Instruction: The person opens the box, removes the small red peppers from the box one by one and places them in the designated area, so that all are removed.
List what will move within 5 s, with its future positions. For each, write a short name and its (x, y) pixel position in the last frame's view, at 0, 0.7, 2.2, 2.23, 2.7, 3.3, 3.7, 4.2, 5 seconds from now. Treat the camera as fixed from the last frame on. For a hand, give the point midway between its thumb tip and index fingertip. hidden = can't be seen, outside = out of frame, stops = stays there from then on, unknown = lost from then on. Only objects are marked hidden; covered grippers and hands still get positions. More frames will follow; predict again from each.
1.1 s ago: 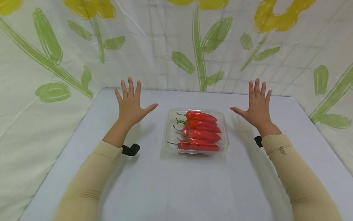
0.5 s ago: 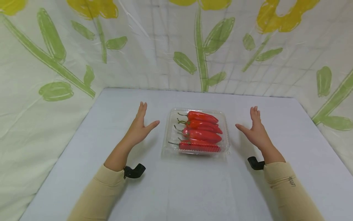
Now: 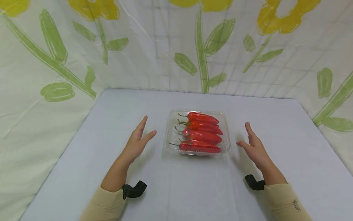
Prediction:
left hand: (149, 123) (159, 136) (164, 142) (164, 142) (164, 141) (163, 141) (164, 141) (164, 142) (161, 140)
right hand: (241, 131) (234, 142) (227, 144) (227, 144) (225, 143) stops

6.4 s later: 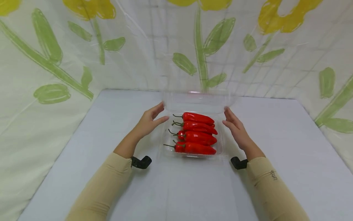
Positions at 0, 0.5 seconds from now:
right hand: (223, 113) (222, 106)

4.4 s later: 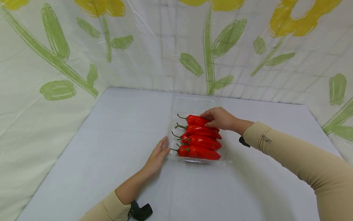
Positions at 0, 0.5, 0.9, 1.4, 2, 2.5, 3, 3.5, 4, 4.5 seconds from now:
short red pepper: (202, 122) (202, 121) (201, 121) (201, 120) (204, 115) (213, 109) (228, 102) (235, 102) (236, 106) (235, 108)
right hand: (200, 122) (200, 122) (199, 123) (199, 121) (202, 114) (212, 110) (228, 101) (235, 99) (236, 104) (235, 107)

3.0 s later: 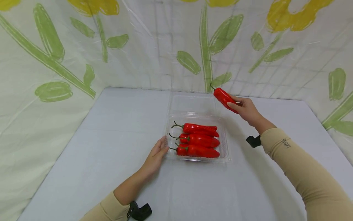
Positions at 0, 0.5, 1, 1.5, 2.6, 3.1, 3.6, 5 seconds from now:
short red pepper: (226, 100) (233, 100) (235, 104) (233, 106) (228, 108) stops
right hand: (226, 99) (233, 97) (235, 102) (234, 104) (230, 107) (232, 104) (230, 100) (205, 108)

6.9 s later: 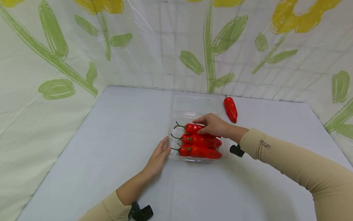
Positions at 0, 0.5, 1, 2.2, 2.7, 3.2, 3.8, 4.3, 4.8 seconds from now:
red pepper with long curved stem: (202, 130) (201, 130) (201, 130) (204, 122) (210, 119) (222, 112) (235, 108) (244, 104) (250, 105)
right hand: (193, 128) (192, 129) (191, 131) (195, 119) (204, 116) (217, 108) (231, 103) (241, 99) (248, 100)

